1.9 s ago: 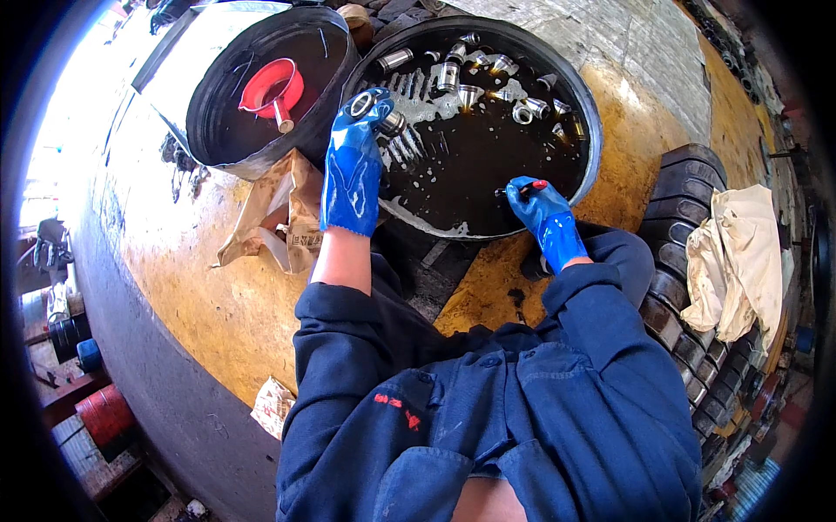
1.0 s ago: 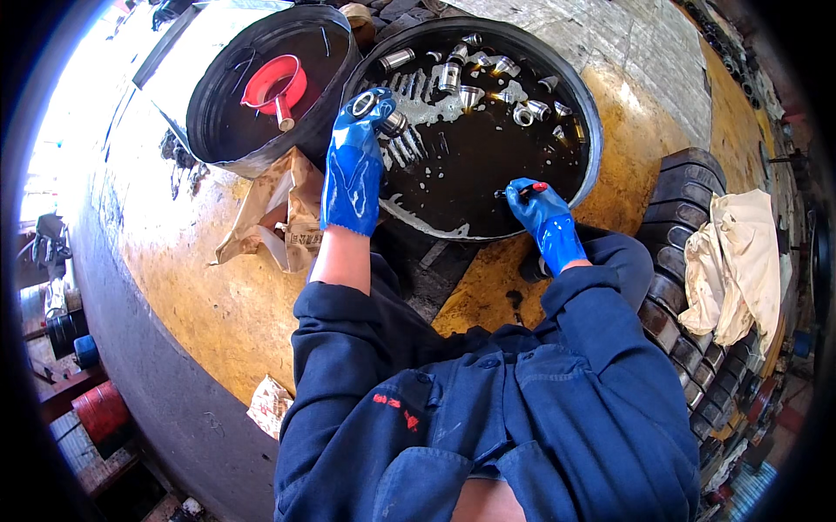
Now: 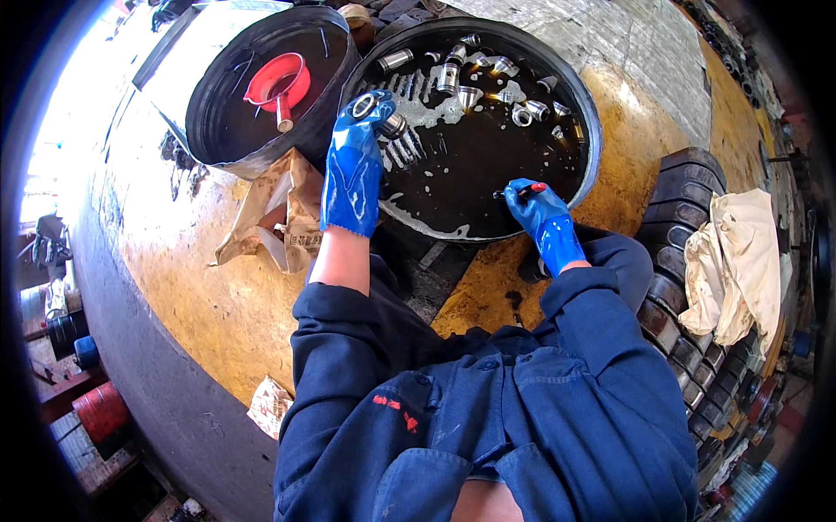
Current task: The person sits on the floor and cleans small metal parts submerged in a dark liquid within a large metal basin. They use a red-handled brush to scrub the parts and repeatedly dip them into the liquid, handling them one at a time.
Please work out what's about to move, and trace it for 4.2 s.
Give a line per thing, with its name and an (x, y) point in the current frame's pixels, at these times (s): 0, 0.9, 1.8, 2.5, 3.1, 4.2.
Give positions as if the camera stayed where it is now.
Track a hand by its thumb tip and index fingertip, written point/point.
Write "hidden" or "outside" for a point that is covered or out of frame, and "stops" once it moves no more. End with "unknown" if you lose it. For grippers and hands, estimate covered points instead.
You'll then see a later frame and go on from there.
red-handled brush: (524, 191) (530, 191) (518, 191) (549, 135) (578, 106) (611, 112)
pair of steel fittings: (379, 115) (364, 130) hidden hidden hidden hidden
left hand: (380, 106)/(379, 93) (366, 130)/(367, 114) (366, 128)/(367, 120) (452, 227)/(449, 203) (496, 195)/(492, 151) (468, 159)/(465, 146)
right hand: (510, 188)/(513, 190) (515, 190)/(517, 186) (507, 188)/(511, 192) (547, 120)/(531, 125) (602, 87)/(577, 91) (632, 97)/(604, 99)

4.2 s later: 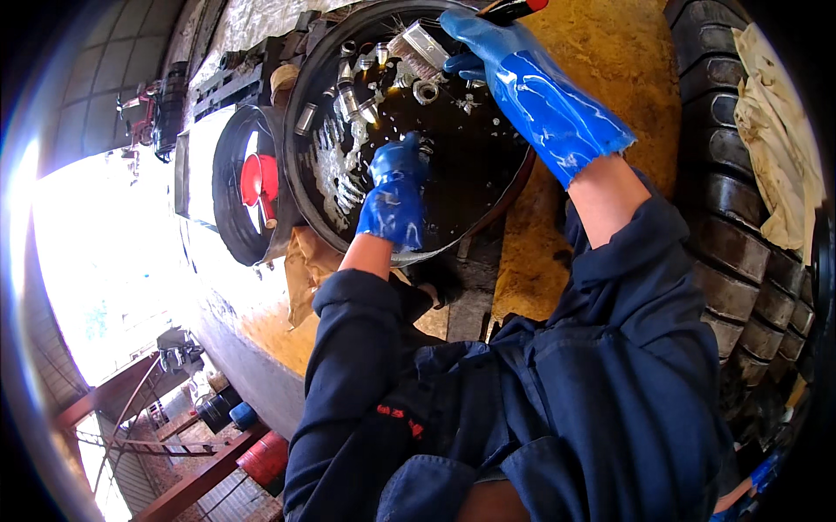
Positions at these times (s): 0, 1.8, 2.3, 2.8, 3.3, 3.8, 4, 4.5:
red-handled brush: (464, 29) (414, 162) (415, 169) (431, 161) (420, 158) (408, 170) (422, 168) (429, 158)
steel sleeve fitting: (423, 147) (405, 192) (409, 196) (414, 200) (421, 200) (410, 207) (417, 207) (418, 206)
left hand: (422, 156)/(417, 143) (421, 210)/(412, 191) (412, 215)/(401, 191) (411, 208)/(399, 193) (426, 211)/(426, 209) (415, 218)/(409, 209) (416, 213)/(410, 199) (420, 210)/(404, 192)
right hand: outside/(455, 17) (394, 170)/(415, 173) (394, 179)/(421, 178) (416, 169)/(435, 170) (403, 163)/(423, 167) (388, 179)/(407, 181) (404, 177)/(427, 178) (414, 170)/(438, 172)

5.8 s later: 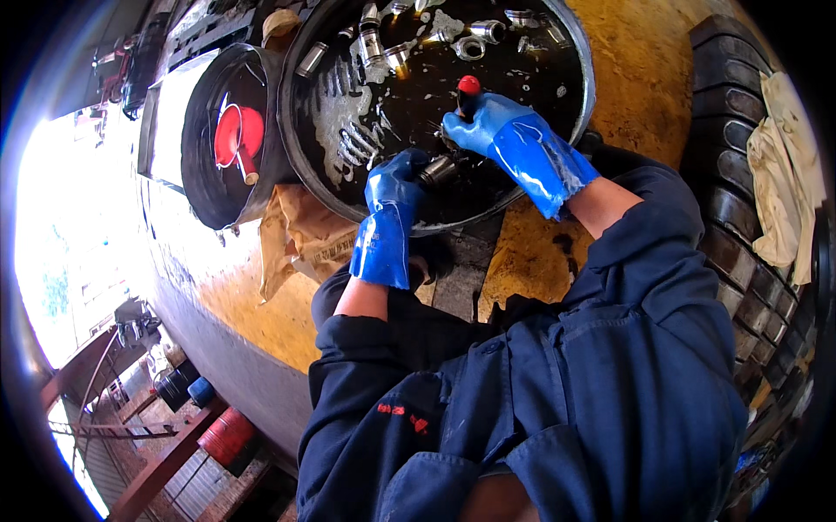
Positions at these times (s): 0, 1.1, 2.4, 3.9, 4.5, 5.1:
red-handled brush: (464, 115) (467, 113) (428, 107) (477, 109) (446, 108) (426, 132)
steel sleeve fitting: (436, 170) (434, 172) (367, 153) (375, 142) (378, 140) (385, 154)
left hand: (431, 173)/(422, 157) (434, 178)/(424, 163) (344, 135)/(369, 147) (347, 146)/(368, 131) (370, 147)/(372, 120) (357, 138)/(383, 153)
right hand: (442, 121)/(462, 121) (450, 125)/(467, 134) (408, 103)/(414, 120) (463, 114)/(481, 124) (434, 94)/(437, 105) (426, 137)/(416, 120)

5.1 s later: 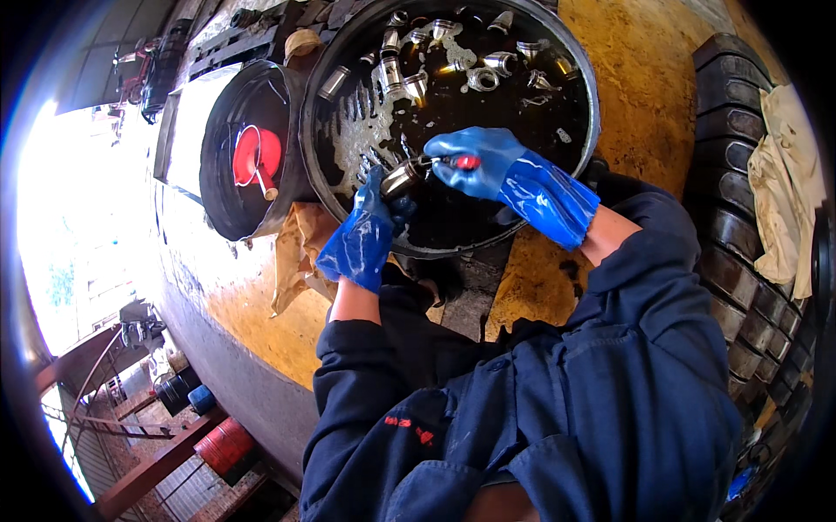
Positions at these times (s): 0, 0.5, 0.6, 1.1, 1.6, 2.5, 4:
red-handled brush: (441, 161) (455, 135) (451, 138) (449, 137) (478, 148) (494, 141) (454, 157)
steel sleeve fitting: (401, 179) (373, 175) (373, 176) (398, 176) (438, 190) (471, 178) (414, 191)
left hand: (375, 162)/(399, 178) (359, 165)/(395, 182) (360, 164)/(395, 183) (373, 159)/(399, 168) (458, 202)/(429, 192) (493, 193)/(476, 174) (421, 208)/(425, 180)
right hand: (441, 164)/(432, 148) (451, 139)/(438, 123) (445, 146)/(424, 125) (439, 146)/(437, 144) (464, 158)/(476, 160) (480, 155)/(497, 162) (444, 169)/(425, 163)

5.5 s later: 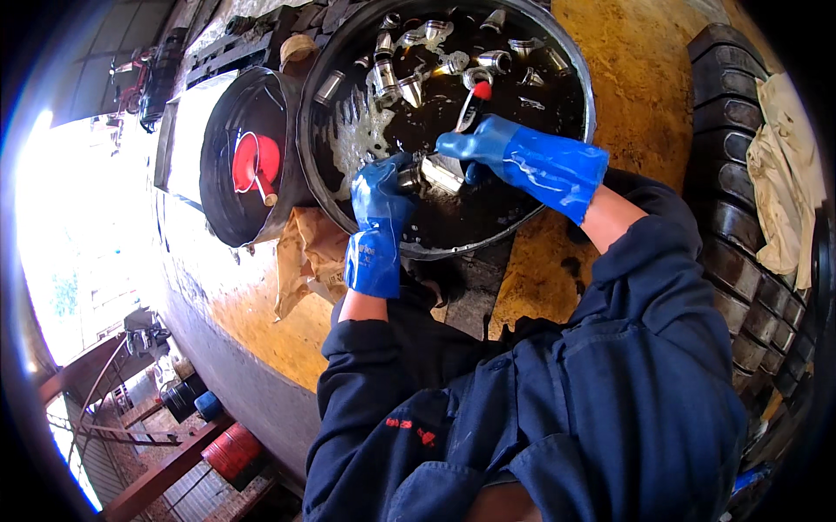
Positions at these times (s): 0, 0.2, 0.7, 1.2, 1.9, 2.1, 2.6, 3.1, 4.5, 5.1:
red-handled brush: (457, 137) (439, 155) (476, 139) (448, 163) (478, 174) (486, 191) (512, 156) (521, 146) (517, 154) (522, 148)
steel sleeve fitting: (410, 176) (417, 183) (414, 183) (416, 186) (386, 168) (384, 160) (402, 154) (405, 163) (404, 166) (330, 161)
left hand: (413, 187)/(408, 160) (432, 201)/(427, 181) (436, 202)/(433, 182) (438, 210)/(437, 185) (413, 171)/(398, 149) (414, 164)/(394, 140) (429, 170)/(418, 147) (421, 178)/(408, 158) (413, 175)/(398, 149) (349, 160)/(341, 151)
right hand: (437, 143)/(444, 152) (442, 169)/(433, 162) (481, 145)/(481, 142) (440, 176)/(423, 168) (470, 181)/(476, 176) (485, 191)/(485, 185) (490, 164)/(501, 170) (516, 160)/(515, 153) (505, 160)/(499, 155) (506, 156)/(508, 150)

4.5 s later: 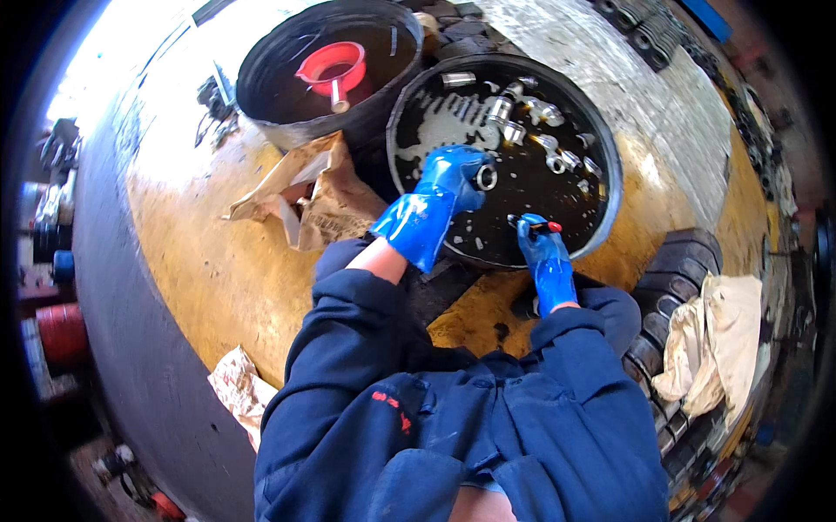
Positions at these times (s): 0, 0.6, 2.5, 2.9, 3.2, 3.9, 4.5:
red-handled brush: (536, 226) (543, 224) (504, 225) (511, 219) (539, 182) (517, 186) (515, 195)
steel sleeve fitting: (483, 176) (436, 126) hidden hidden hidden hidden hidden
steel sleeve fitting: (556, 163) (556, 163) (540, 163) (530, 159) (489, 179) (472, 207) (470, 211)
left hand: (483, 186)/(491, 162) (451, 138)/(451, 127) (523, 173)/(529, 164) (512, 165)/(515, 162) (477, 189)/(486, 180) (480, 220)/(478, 213) (455, 230)/(460, 218)
right hand: (526, 224)/(522, 219) (529, 222)/(531, 219) (506, 227)/(509, 229) (506, 217)/(508, 222) (536, 181)/(526, 189) (512, 179)/(507, 183) (505, 196)/(504, 202)

